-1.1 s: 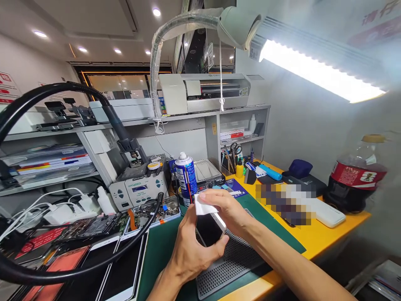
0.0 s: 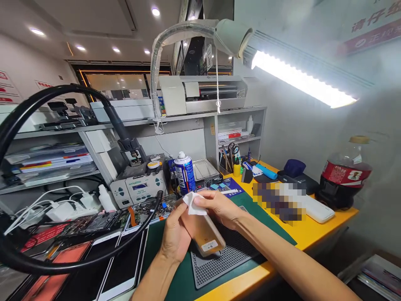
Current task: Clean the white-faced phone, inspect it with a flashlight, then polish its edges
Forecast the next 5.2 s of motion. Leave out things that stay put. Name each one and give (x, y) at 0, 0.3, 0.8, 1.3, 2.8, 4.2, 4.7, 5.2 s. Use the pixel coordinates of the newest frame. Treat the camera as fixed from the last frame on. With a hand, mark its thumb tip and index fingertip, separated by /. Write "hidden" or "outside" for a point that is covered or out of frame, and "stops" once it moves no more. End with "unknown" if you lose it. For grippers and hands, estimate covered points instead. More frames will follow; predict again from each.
white-faced phone with gold back: (202, 228) (188, 221) (174, 213) (171, 211) (168, 214) (172, 216) (172, 216) (169, 214)
small white cleaning wipe: (194, 204) (193, 216) (191, 215) (189, 218) (184, 226) (190, 224) (182, 238) (173, 252)
left hand: (188, 199)/(190, 195) (173, 194)/(175, 192) (159, 192)/(164, 191) (159, 192)/(175, 186) (152, 193)/(172, 187) (158, 201)/(173, 194) (154, 199)/(171, 194) (149, 197)/(168, 190)
right hand: (194, 201)/(189, 201) (189, 213)/(191, 209) (191, 210)/(193, 219) (188, 211)/(187, 225) (186, 216)/(189, 224) (184, 226)/(199, 219) (176, 242)/(193, 222) (169, 248)/(189, 226)

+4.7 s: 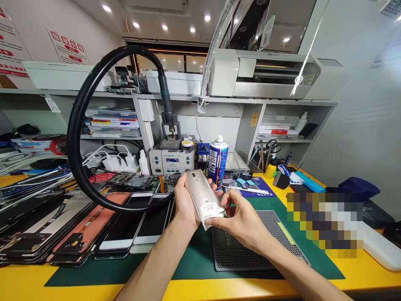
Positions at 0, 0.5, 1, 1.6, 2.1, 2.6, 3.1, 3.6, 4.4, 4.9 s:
white-faced phone with gold back: (202, 196) (201, 192) (199, 187) (201, 188) (201, 188) (204, 190) (208, 188) (207, 191) (214, 197) (215, 198)
small white cleaning wipe: (212, 219) (200, 228) (206, 221) (226, 209) (221, 209) (207, 219) (207, 217) (220, 201) (212, 211) (223, 199)
left hand: (188, 174)/(204, 174) (186, 171)/(204, 170) (186, 170)/(204, 166) (185, 166)/(204, 162) (184, 166)/(209, 164) (188, 168)/(214, 171) (196, 170)/(221, 175) (202, 169)/(218, 173) (200, 172)/(226, 178) (201, 174)/(225, 177)
right hand: (207, 220)/(224, 208) (198, 223)/(216, 210) (205, 216)/(211, 211) (226, 200)/(221, 223) (219, 202)/(219, 222) (203, 217)/(208, 218) (204, 210)/(207, 215) (224, 193)/(220, 219) (207, 206)/(209, 207) (223, 191)/(219, 205)

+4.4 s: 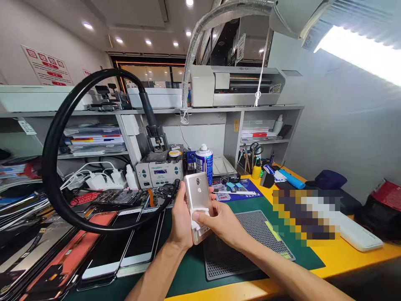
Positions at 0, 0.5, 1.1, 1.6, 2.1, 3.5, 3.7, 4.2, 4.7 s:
white-faced phone with gold back: (199, 205) (202, 205) (201, 210) (199, 214) (200, 216) (204, 224) (205, 226) (202, 228) (199, 227)
small white cleaning wipe: (200, 219) (209, 206) (215, 210) (193, 223) (206, 207) (213, 200) (216, 195) (218, 193) (214, 198)
left hand: (185, 182)/(210, 185) (187, 183)/(210, 184) (192, 185)/(212, 190) (189, 192)/(211, 196) (188, 191)/(210, 192) (199, 196)/(222, 212) (200, 197)/(225, 216) (196, 193)/(224, 216) (194, 195)/(213, 211)
right hand: (194, 215)/(197, 215) (207, 198)/(206, 213) (213, 206)/(211, 220) (189, 220)/(191, 215) (204, 200)/(202, 219) (211, 195)/(219, 202) (213, 190)/(220, 202) (216, 187)/(212, 198) (211, 194)/(220, 210)

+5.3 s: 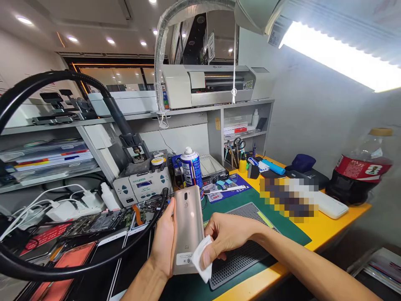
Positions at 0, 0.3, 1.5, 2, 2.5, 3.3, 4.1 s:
white-faced phone with gold back: (189, 229) (190, 233) (196, 235) (196, 237) (199, 239) (188, 222) (196, 223)
small white cleaning wipe: (202, 258) (203, 231) (212, 199) (208, 202) (201, 202) (186, 256) (203, 203)
left hand: (181, 199)/(198, 201) (185, 199)/(203, 206) (193, 204)/(214, 217) (194, 203)/(219, 217) (197, 206)/(217, 225) (185, 197)/(201, 205) (199, 205)/(196, 205)
right hand: (203, 266)/(214, 258) (201, 235)/(213, 239) (209, 196)/(212, 204) (204, 197)/(209, 208) (196, 197)/(204, 213) (187, 267)/(189, 213) (201, 202)/(202, 206)

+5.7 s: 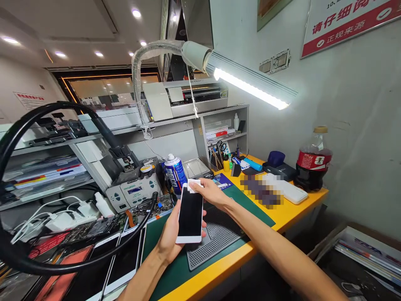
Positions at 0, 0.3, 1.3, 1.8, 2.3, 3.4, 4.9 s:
white-faced phone with gold back: (190, 213) (187, 217) (171, 206) (184, 210) (171, 203) (171, 206) (169, 207)
small white cleaning wipe: (194, 186) (185, 214) (173, 229) (183, 193) (172, 229) (180, 224) hidden
left hand: (184, 200)/(202, 203) (176, 199)/(197, 208) (157, 197)/(178, 190) (174, 200)/(191, 198) (160, 199)/(177, 191) (162, 196)/(178, 192) (161, 195)/(180, 196)
right hand: (190, 184)/(194, 191) (182, 220)/(185, 193) (171, 231)/(178, 199) (177, 193)/(184, 192) (166, 231)/(175, 205) (171, 223)/(177, 223) (216, 180)/(219, 179)

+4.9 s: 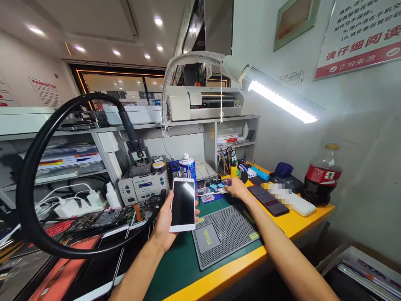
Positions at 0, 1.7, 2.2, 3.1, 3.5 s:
white-faced phone with gold back: (183, 204) hidden hidden (185, 209) (191, 211)

